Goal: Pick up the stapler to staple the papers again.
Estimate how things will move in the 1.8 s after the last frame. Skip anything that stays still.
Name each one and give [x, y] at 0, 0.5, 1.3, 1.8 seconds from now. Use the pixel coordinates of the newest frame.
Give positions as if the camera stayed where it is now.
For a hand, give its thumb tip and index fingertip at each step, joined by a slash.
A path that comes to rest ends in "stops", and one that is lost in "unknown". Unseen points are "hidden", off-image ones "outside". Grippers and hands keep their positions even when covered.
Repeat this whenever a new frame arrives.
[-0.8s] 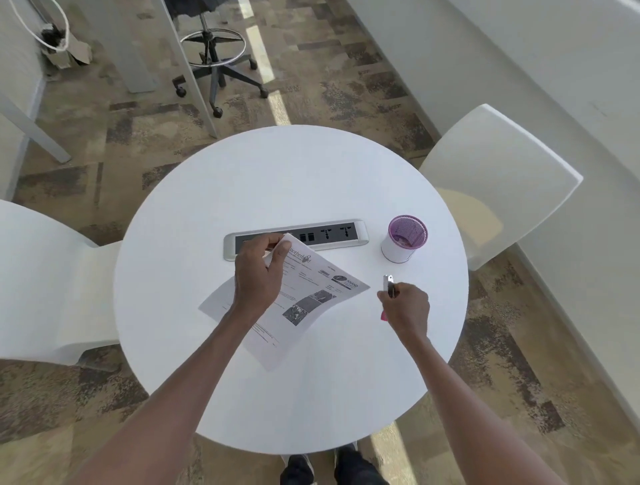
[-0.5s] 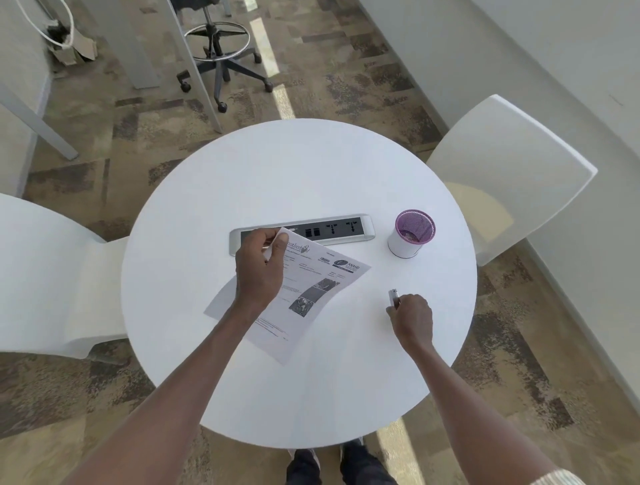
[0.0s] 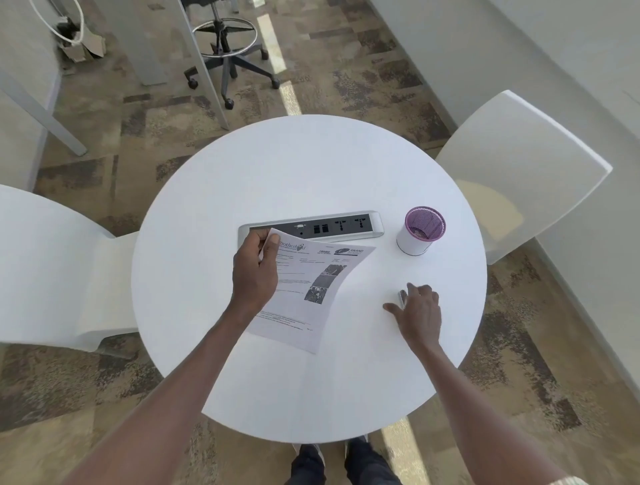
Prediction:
printed paper sheets: [296, 289] [311, 285] [319, 315] [314, 312]
left hand: [272, 234]/[280, 239] [253, 230]/[260, 231] [272, 328]/[264, 323] [272, 331]/[275, 329]
right hand: [388, 307]/[407, 298] [346, 300]/[341, 289] [357, 320]/[365, 297] [349, 328]/[361, 300]

